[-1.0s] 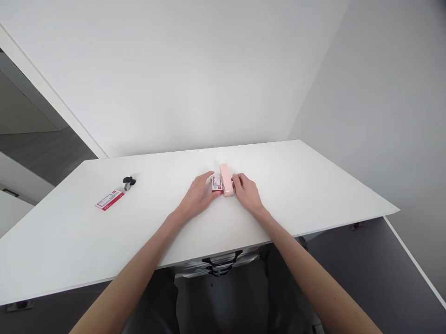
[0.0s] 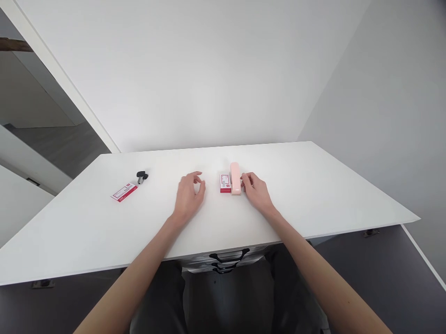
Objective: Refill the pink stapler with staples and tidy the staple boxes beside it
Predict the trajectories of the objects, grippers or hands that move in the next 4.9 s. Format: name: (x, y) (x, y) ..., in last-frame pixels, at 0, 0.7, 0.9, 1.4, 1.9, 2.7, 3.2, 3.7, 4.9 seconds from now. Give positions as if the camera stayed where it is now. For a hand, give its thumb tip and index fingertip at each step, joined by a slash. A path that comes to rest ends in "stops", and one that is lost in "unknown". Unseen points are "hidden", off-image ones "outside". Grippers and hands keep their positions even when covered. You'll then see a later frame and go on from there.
red and white staple box: (125, 191) (143, 195) (169, 205) (195, 200) (221, 175) (226, 179) stops
small black staple remover: (142, 176) (142, 176) (142, 176) (142, 176) (142, 176) (142, 176) (142, 176) (142, 176) (214, 172)
left hand: (203, 182)/(202, 175) (150, 204)/(149, 191) (173, 221)/(175, 203) (198, 209)/(198, 192) (227, 184)/(216, 163) (223, 176)/(220, 167) (223, 176)/(221, 168) (164, 174)/(156, 164) (210, 178)/(213, 163)

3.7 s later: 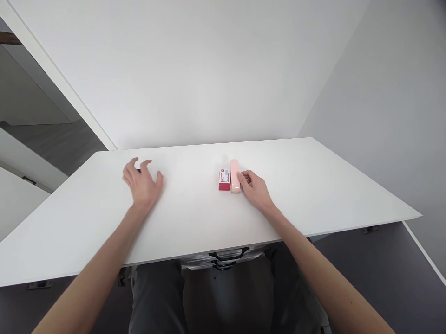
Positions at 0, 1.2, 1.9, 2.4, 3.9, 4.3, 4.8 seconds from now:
small black staple remover: (139, 171) (212, 170) (220, 166) (225, 168) stops
left hand: (161, 172)/(152, 162) (208, 176)/(212, 160) (212, 175)/(224, 164) (213, 177)/(224, 162) (186, 180)/(188, 171) (171, 184)/(175, 175) (171, 184)/(175, 176)
right hand: (239, 173)/(238, 181) (239, 173)/(238, 181) (239, 172)/(237, 179) (239, 172)/(237, 179) (248, 172)/(246, 174) (190, 201)/(187, 185) (196, 176)/(209, 166)

